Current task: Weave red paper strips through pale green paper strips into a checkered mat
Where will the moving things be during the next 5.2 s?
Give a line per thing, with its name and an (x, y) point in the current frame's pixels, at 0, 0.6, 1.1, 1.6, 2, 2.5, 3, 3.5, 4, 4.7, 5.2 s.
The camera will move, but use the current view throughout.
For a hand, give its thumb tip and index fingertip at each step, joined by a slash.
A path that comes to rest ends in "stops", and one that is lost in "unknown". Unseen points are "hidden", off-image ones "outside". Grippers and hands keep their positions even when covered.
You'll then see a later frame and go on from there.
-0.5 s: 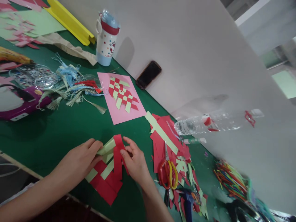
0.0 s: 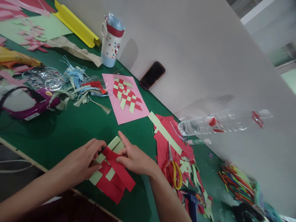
folded red paper strip: (119, 168) (113, 168) (111, 164) (110, 163) (109, 166) (111, 164) (114, 166) (115, 165) (115, 164) (98, 160) (105, 156)
left hand: (96, 160)/(104, 150) (92, 171)/(99, 170) (90, 171)/(98, 169) (90, 171)/(99, 166) (90, 171)/(96, 169) (90, 171)/(99, 166) (90, 171)/(102, 163) (106, 158)/(109, 157) (105, 163)/(114, 155) (111, 156)/(110, 159) (106, 157)/(107, 157)
right hand: (117, 160)/(118, 131) (115, 156)/(111, 136) (101, 179)/(101, 160) (108, 162)/(103, 149) (107, 156)/(96, 149) (110, 162)/(108, 148) (124, 174)/(124, 167) (124, 174)/(123, 172) (127, 172)/(124, 172) (119, 149)/(121, 142) (121, 165)/(116, 166)

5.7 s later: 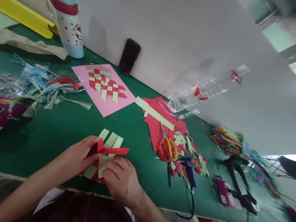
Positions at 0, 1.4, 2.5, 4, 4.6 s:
folded red paper strip: (111, 150) (112, 156) (114, 158) (104, 155) (114, 160)
left hand: (101, 150)/(99, 148) (96, 152)/(104, 153) (101, 153)/(107, 151) (108, 156)/(109, 152) (104, 158)/(111, 151)
right hand: (106, 172)/(103, 176) (108, 166)/(102, 167) (122, 161)/(120, 159) (121, 142)/(121, 135) (118, 145)/(119, 141)

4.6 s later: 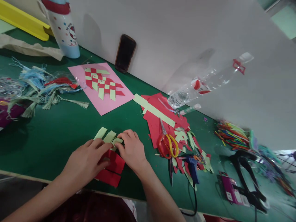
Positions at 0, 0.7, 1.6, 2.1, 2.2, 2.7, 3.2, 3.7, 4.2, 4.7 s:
left hand: (103, 156)/(110, 149) (101, 156)/(103, 144) (104, 157)/(110, 151) (104, 157)/(110, 154) (103, 157)/(110, 154) (107, 156)/(109, 154) (106, 155)/(109, 153) (107, 155)/(109, 153) (109, 152)/(110, 152) (107, 156)/(111, 151)
right hand: (117, 142)/(117, 139) (116, 143)/(117, 141) (116, 142)/(117, 141) (117, 142)/(117, 142) (117, 142)/(117, 141) (119, 144)/(117, 141) (122, 147)/(119, 149) (126, 160)/(119, 162) (115, 178)/(110, 183) (123, 142)/(122, 136)

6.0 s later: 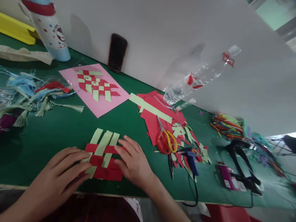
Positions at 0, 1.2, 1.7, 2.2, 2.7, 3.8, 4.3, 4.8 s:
left hand: (85, 170)/(90, 165) (95, 174)/(102, 159) (112, 184)/(120, 167) (119, 184)/(126, 165) (90, 179)/(93, 146) (98, 173)/(101, 148) (97, 138)/(114, 140) (100, 134)/(116, 137)
right hand: (114, 160)/(114, 147) (115, 153)/(112, 145) (95, 137)/(93, 125) (91, 135)/(87, 125) (91, 135)/(87, 124) (90, 136)/(88, 122) (111, 158)/(115, 140) (104, 182)/(114, 149)

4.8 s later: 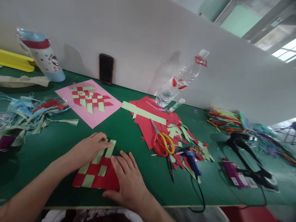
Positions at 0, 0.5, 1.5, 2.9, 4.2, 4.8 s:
left hand: (96, 144)/(112, 146) (99, 145)/(111, 146) (81, 180)/(89, 152) (106, 156)/(115, 150) (95, 153)/(108, 143) (76, 189)/(84, 175)
right hand: (101, 194)/(110, 157) (86, 193)/(98, 157) (93, 161)/(92, 143) (99, 205)/(106, 168) (111, 200)/(109, 173) (121, 178)/(113, 166)

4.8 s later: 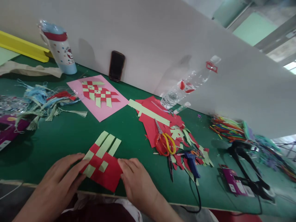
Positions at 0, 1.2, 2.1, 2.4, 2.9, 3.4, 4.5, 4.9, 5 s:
red and pale green woven paper mat: (102, 162) (104, 162) (104, 162) (105, 162) (104, 161) (103, 160) (105, 168) (104, 176) (104, 177)
folded red paper strip: (107, 158) (107, 157) (108, 158) (108, 158) (108, 157) (107, 157) (109, 163) (109, 173) (109, 174)
left hand: (82, 175)/(90, 164) (92, 166)/(98, 145) (94, 172)/(99, 149) (96, 174)/(102, 152) (95, 172)/(103, 153) (96, 176)/(100, 149) (94, 203)/(99, 166) (102, 195)/(111, 172) (99, 188)/(112, 172)
right hand: (124, 171)/(117, 159) (102, 146)/(96, 138) (112, 164)/(113, 153) (115, 163)/(116, 153) (110, 165)/(113, 154) (107, 182)/(111, 161) (110, 201)/(104, 184) (114, 199)/(106, 191) (114, 199)/(105, 191)

